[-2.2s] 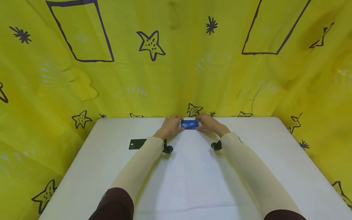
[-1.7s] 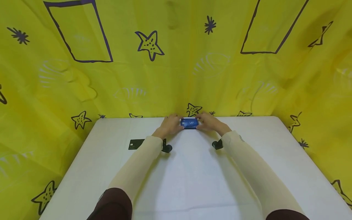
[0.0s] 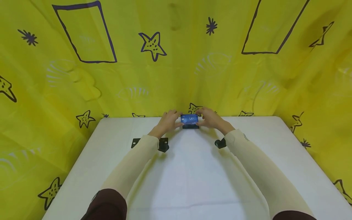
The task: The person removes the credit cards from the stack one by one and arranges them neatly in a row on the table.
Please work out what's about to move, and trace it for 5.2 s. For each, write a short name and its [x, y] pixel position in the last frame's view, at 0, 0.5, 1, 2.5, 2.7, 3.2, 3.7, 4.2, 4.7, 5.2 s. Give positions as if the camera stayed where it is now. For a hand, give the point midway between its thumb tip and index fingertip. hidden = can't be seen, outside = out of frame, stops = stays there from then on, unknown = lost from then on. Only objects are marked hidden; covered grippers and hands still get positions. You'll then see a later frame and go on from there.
blue VIP card: [189, 119] [189, 120] [188, 122] [185, 133] [184, 133] [182, 136] [180, 138] [178, 141] stops
left hand: [186, 120] [185, 121] [184, 123] [180, 134] [179, 135] [178, 137] [176, 140] [174, 141] stops
right hand: [199, 120] [198, 121] [198, 123] [194, 133] [194, 134] [191, 137] [190, 139] [188, 142] stops

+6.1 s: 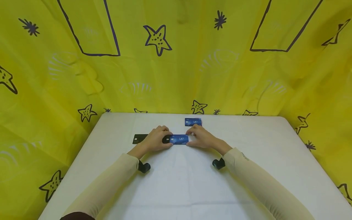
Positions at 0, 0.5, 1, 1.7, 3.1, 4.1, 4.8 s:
left hand: [175, 140] [175, 140] [175, 140] [176, 140] [182, 122] [189, 120] [191, 120]
right hand: [188, 140] [188, 140] [188, 141] [188, 138] [196, 124] [200, 120] [200, 120]

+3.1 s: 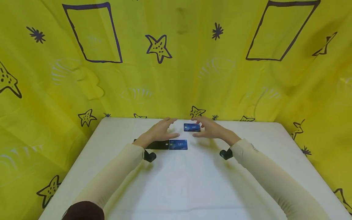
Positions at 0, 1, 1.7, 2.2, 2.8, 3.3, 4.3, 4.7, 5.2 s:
left hand: [181, 127] [188, 124] stops

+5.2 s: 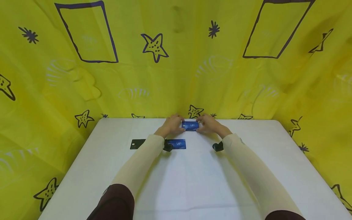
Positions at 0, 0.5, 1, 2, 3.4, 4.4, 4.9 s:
blue VIP card: [190, 125] [190, 124] [190, 123] [192, 126] [198, 134] [196, 139] [196, 141]
left hand: [187, 126] [187, 125] [188, 124] [190, 128] [195, 135] [192, 140] [192, 142]
right hand: [199, 127] [199, 125] [199, 125] [202, 128] [208, 136] [206, 140] [205, 142]

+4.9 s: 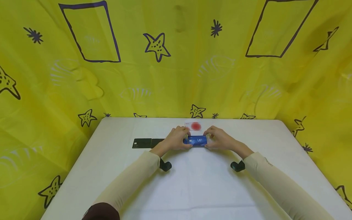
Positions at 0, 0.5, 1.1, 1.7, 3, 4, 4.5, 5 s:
left hand: [194, 141] [194, 143] [193, 144] [193, 144] [193, 144] [193, 136] [192, 134] [191, 132]
right hand: [207, 142] [207, 143] [206, 143] [206, 143] [206, 144] [206, 135] [204, 134] [203, 131]

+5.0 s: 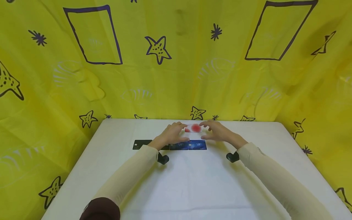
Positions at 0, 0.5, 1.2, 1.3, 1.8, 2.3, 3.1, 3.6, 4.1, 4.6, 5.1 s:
left hand: [191, 133] [191, 131] [191, 129] [191, 129] [191, 129] [191, 130] [191, 130] [191, 130] [191, 130] [191, 127] [192, 126]

